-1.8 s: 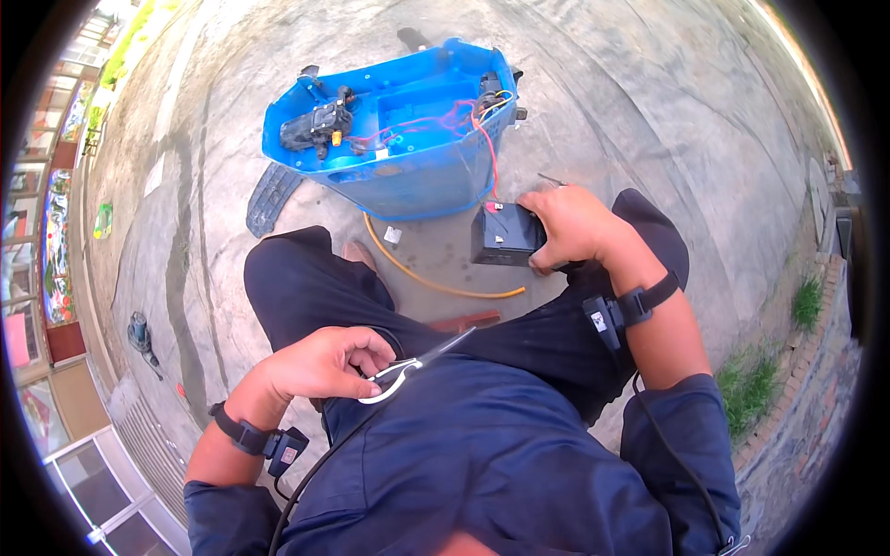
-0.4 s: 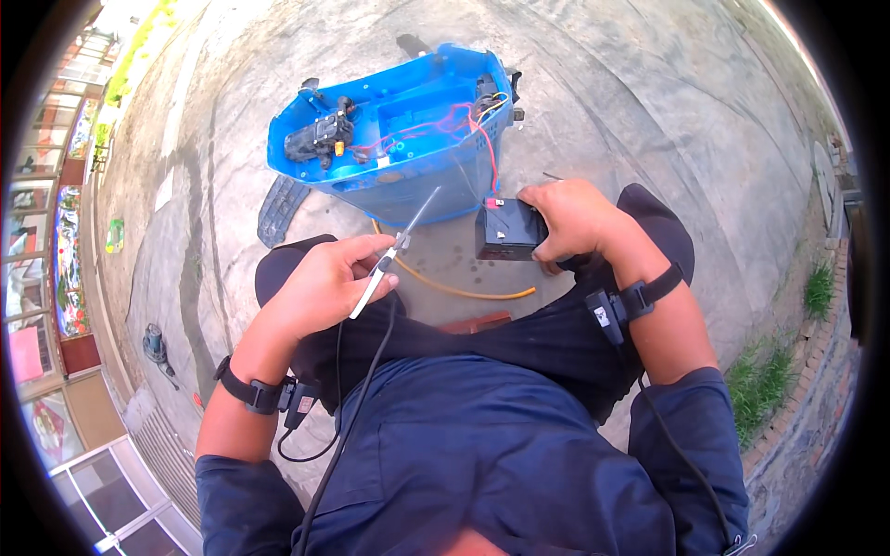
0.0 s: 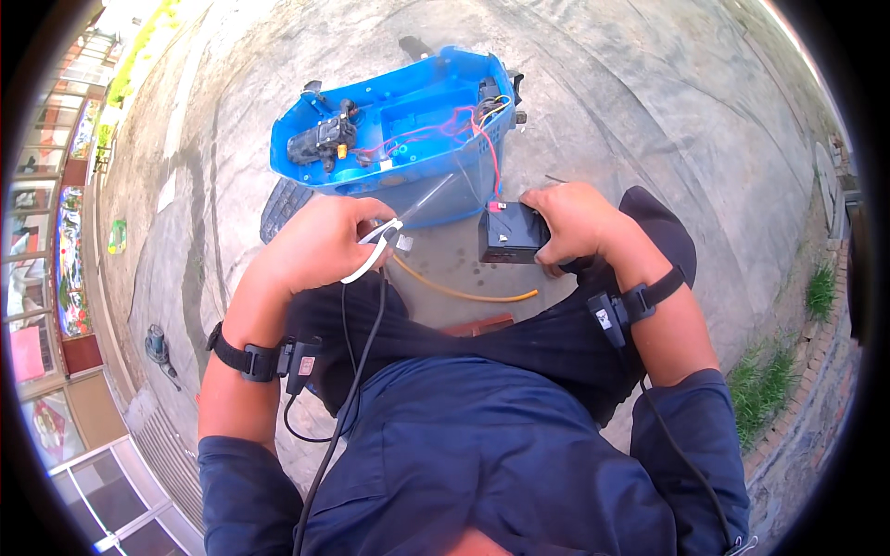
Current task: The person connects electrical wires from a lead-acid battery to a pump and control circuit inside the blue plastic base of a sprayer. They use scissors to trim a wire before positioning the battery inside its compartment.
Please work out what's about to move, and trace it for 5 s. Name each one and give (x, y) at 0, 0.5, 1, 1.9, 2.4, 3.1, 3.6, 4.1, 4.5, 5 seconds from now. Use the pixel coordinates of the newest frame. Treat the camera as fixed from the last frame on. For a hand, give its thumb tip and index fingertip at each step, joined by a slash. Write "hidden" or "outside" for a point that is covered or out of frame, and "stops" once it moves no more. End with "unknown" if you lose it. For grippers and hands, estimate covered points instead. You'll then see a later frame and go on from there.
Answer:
white-handled scissors: (394, 227) (371, 180) (426, 228) (447, 203) (442, 205) (438, 211) (422, 212) (464, 194) (465, 189) (463, 179)
left hand: (386, 249)/(389, 221) (379, 212)/(386, 182) (414, 248)/(416, 217) (434, 224)/(445, 192) (430, 230)/(439, 197) (431, 236)/(434, 202) (420, 239)/(423, 205) (453, 220)/(458, 189) (453, 216)/(459, 186) (458, 206)/(458, 178)

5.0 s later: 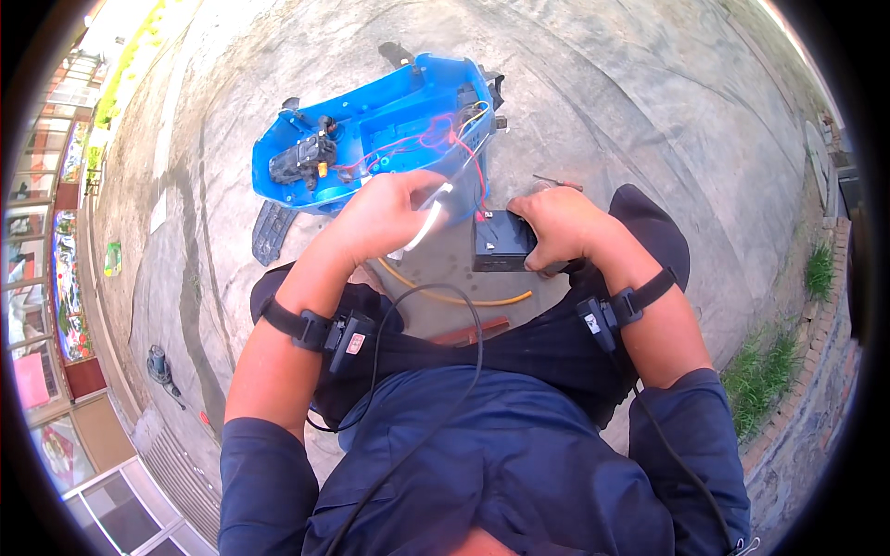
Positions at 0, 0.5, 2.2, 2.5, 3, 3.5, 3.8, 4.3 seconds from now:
white-handled scissors: (445, 189) (445, 190) (232, 210) (193, 223) (207, 311) hidden hidden hidden
black lead-acid battery: (503, 240) (504, 242) (671, 223) (654, 274) (630, 273) (630, 270) hidden hidden
left hand: (441, 218)/(441, 188) (445, 219)/(445, 193) (249, 217)/(244, 198) (202, 224)/(200, 220) (211, 304)/(208, 308) (247, 330)/(249, 331) (282, 331)/(290, 336) (268, 313)/(266, 311)
right hand: (537, 264)/(522, 223) (537, 264)/(522, 223) (671, 230)/(688, 216) (648, 279)/(664, 277) (624, 279)/(643, 279) (655, 280)/(674, 280) (709, 174)/(721, 166) (464, 80)/(454, 60)

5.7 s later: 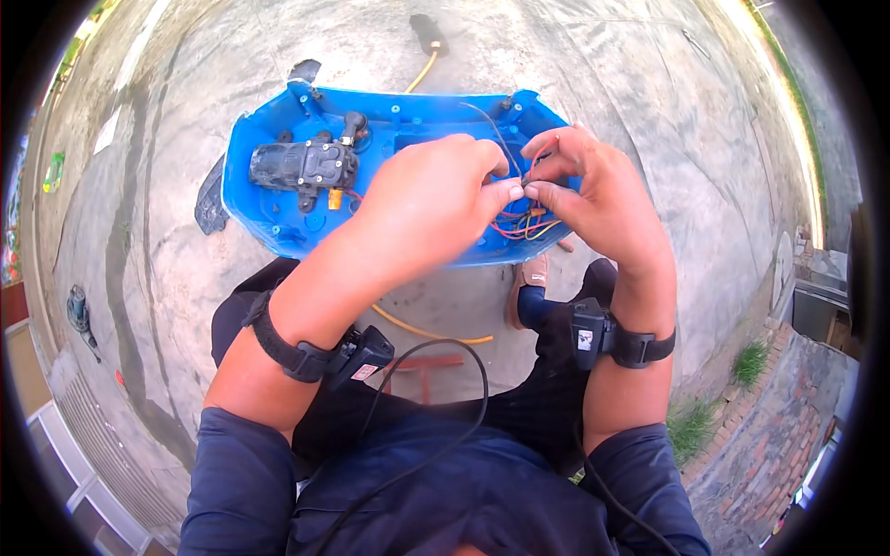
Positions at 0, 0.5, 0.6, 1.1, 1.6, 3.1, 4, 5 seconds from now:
bundle of red, black and yellow wires: (519, 208) (527, 206) (528, 205) (535, 199) (537, 200) (521, 197) (517, 201) (520, 207)
left hand: (502, 189)/(494, 174) (504, 200)/(496, 191) (502, 201)/(495, 192) (496, 217)/(500, 205) (504, 205)/(513, 188) (499, 185)/(493, 176) (501, 190)/(498, 185) (488, 189)/(487, 187)
right hand: (539, 190)/(533, 160) (554, 168)/(555, 165) (554, 164)/(554, 159) (550, 154)/(544, 146) (550, 155)/(538, 146) (555, 160)/(550, 157) (520, 193)/(522, 188) (576, 155)/(563, 148)

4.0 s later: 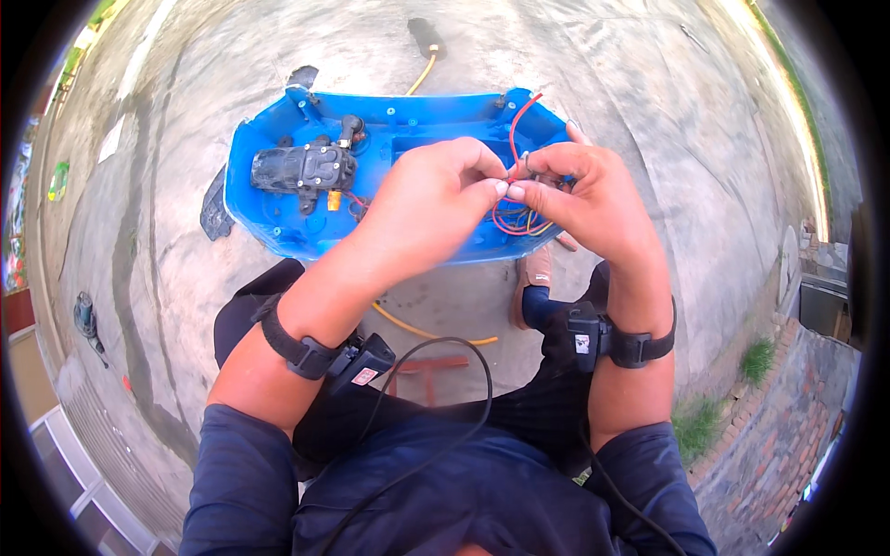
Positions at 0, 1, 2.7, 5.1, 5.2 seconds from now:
bundle of red, black and yellow wires: (515, 199) (516, 204) (460, 200) stops
left hand: (498, 188)/(495, 183) (486, 187)/(485, 186) (431, 185)/(431, 178) (439, 187)/(439, 179) (439, 187)/(439, 179)
right hand: (517, 190)/(519, 185) (572, 151)/(558, 145) (537, 185)/(522, 175) (538, 169)/(531, 190) (538, 167)/(530, 189)

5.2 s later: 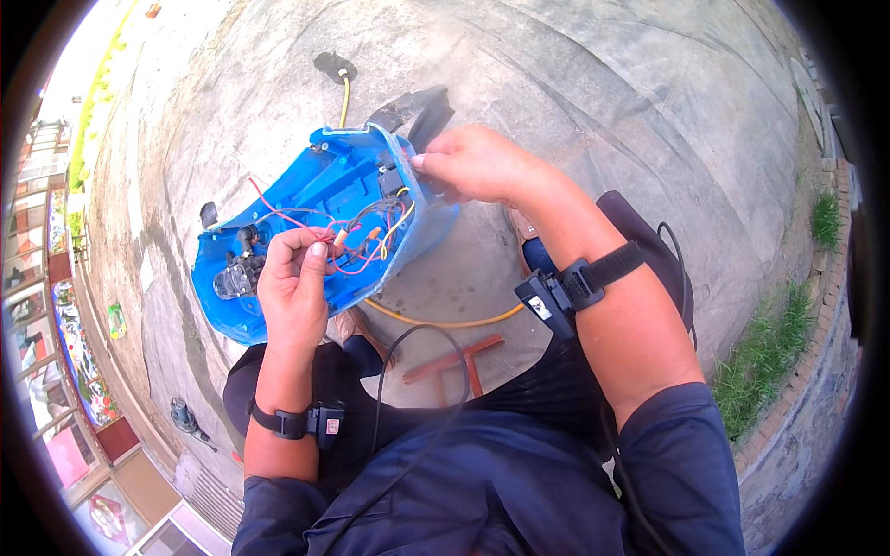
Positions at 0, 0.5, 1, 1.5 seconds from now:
bundle of red, black and yellow wires: (353, 240) (354, 240) (369, 241) (394, 251)
left hand: (319, 244)/(320, 236) (321, 243)/(322, 235) (337, 249)/(337, 247) (382, 286)/(374, 275)
right hand: (412, 164)/(426, 185) (419, 173)/(419, 174) (433, 160)/(428, 162) (422, 164)/(405, 120)

